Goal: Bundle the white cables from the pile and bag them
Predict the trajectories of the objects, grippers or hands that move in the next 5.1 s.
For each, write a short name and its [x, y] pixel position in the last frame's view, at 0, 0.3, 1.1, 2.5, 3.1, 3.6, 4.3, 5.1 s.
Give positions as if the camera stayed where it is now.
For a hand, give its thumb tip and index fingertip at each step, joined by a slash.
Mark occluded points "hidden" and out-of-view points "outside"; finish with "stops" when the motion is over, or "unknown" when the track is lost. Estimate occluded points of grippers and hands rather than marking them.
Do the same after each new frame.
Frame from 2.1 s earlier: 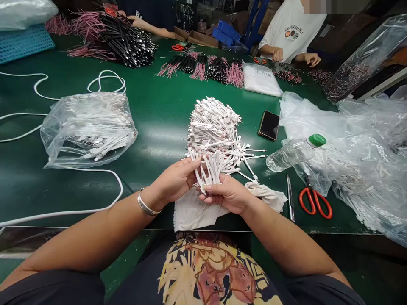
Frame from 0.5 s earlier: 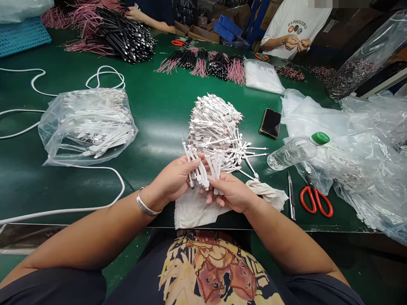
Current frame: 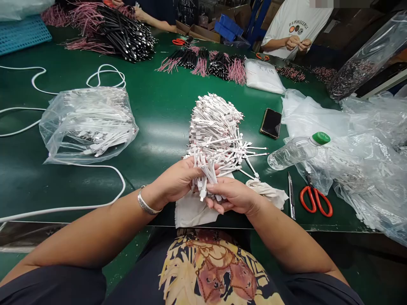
bunch of short white cables: [205, 173] [205, 171] [196, 168] [196, 166] [196, 167] [197, 168] [200, 169] [195, 167]
left hand: [212, 166]/[215, 165] [210, 166]/[215, 162] [204, 160]/[206, 158] [201, 153]/[205, 156] [199, 152]/[205, 155] stops
right hand: [206, 186]/[208, 199] [206, 183]/[208, 199] [207, 179]/[205, 188] [214, 170]/[212, 176] [210, 177]/[211, 181] [210, 178]/[212, 180] [207, 185]/[206, 170] [228, 177]/[233, 187]

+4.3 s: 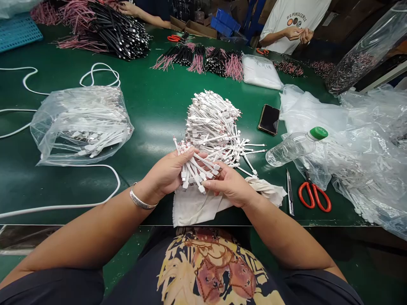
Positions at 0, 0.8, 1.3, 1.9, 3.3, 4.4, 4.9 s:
bunch of short white cables: [196, 168] [192, 165] [197, 171] [193, 162] [215, 216] [207, 220] [208, 226]
left hand: [197, 151]/[202, 153] [195, 151]/[200, 151] [199, 158]/[207, 157] [192, 148]/[203, 147] [218, 243]/[232, 235] [182, 251]/[189, 250] [201, 234]/[196, 271]
right hand: [203, 184]/[203, 168] [224, 175]/[230, 184] [216, 176]/[222, 186] [200, 175]/[199, 179] [229, 234]/[204, 254] [201, 233]/[191, 244] [204, 236]/[191, 248]

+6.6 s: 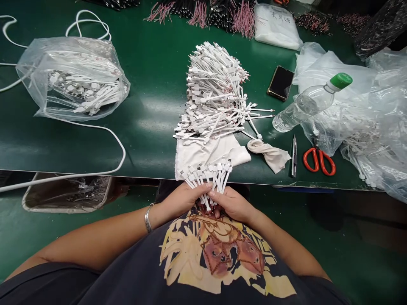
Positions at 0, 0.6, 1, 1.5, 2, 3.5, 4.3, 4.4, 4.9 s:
left hand: [213, 185]/[215, 198] [210, 186]/[214, 195] [215, 187]/[215, 195] [214, 187]/[214, 192] [214, 185]/[216, 183] [209, 196]/[214, 201] [209, 197]/[219, 200] [210, 196]/[212, 207] [209, 195]/[193, 211]
right hand: [207, 192]/[208, 207] [220, 184]/[210, 196] [212, 192]/[212, 199] [217, 190]/[214, 200] [216, 192]/[216, 202] [204, 202]/[194, 191] [200, 204]/[190, 198] [201, 204]/[192, 201] [202, 203]/[193, 210]

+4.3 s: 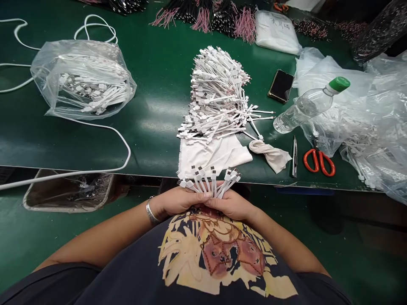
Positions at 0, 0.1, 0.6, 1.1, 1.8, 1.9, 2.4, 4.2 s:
bunch of short white cables: [210, 183] [210, 182] [210, 182] [210, 183] [208, 171] [209, 172] [211, 170] hidden
left hand: [212, 194]/[222, 198] [213, 194]/[215, 205] [212, 192]/[196, 209] [211, 198]/[218, 202] [192, 154]/[218, 161] [190, 152]/[218, 159] [187, 152]/[218, 162] [121, 106]/[99, 93]
right hand: [204, 201]/[194, 196] [205, 201]/[195, 198] [206, 201]/[196, 207] [206, 201]/[196, 212] [221, 159]/[214, 153] [223, 159]/[213, 153] [227, 158]/[215, 151] [232, 164]/[227, 157]

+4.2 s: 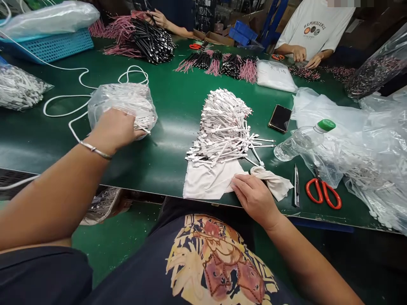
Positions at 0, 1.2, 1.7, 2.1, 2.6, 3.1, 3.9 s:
bunch of short white cables: [135, 124] [219, 133] [238, 140] [223, 151] [221, 153] [229, 189] [219, 200]
left hand: [146, 132]/[132, 122] [215, 138]/[212, 139] [235, 153]/[235, 155] [232, 160]/[230, 161] [233, 159]/[234, 162] [245, 199]/[258, 203] [220, 192]/[224, 180]
right hand: [235, 188]/[231, 181] [239, 182]/[235, 178] [249, 140]/[240, 122] [241, 140]/[238, 120] [244, 151]/[233, 133] [221, 211]/[211, 192] [206, 208]/[204, 218]

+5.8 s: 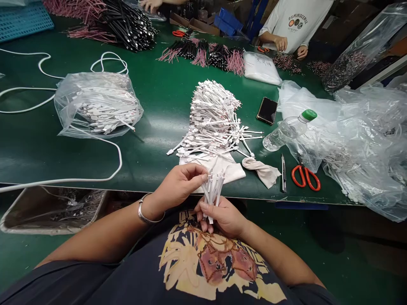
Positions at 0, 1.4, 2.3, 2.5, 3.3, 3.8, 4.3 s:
bunch of short white cables: [213, 192] [212, 192] [213, 188] [215, 187] [207, 176] stops
single short white cable: hidden hidden hidden hidden [220, 166] [229, 157] [310, 165]
left hand: [208, 176]/[208, 179] [210, 177]/[212, 180] [225, 182]/[221, 185] [227, 177]/[227, 184] [219, 164]/[215, 174] [222, 166]/[217, 181] [220, 165]/[222, 170]
right hand: [201, 204]/[197, 211] [200, 201]/[198, 210] [201, 194]/[204, 209] [204, 193]/[203, 207] [223, 168]/[220, 170] [242, 163]/[236, 164] [312, 168]/[310, 169]

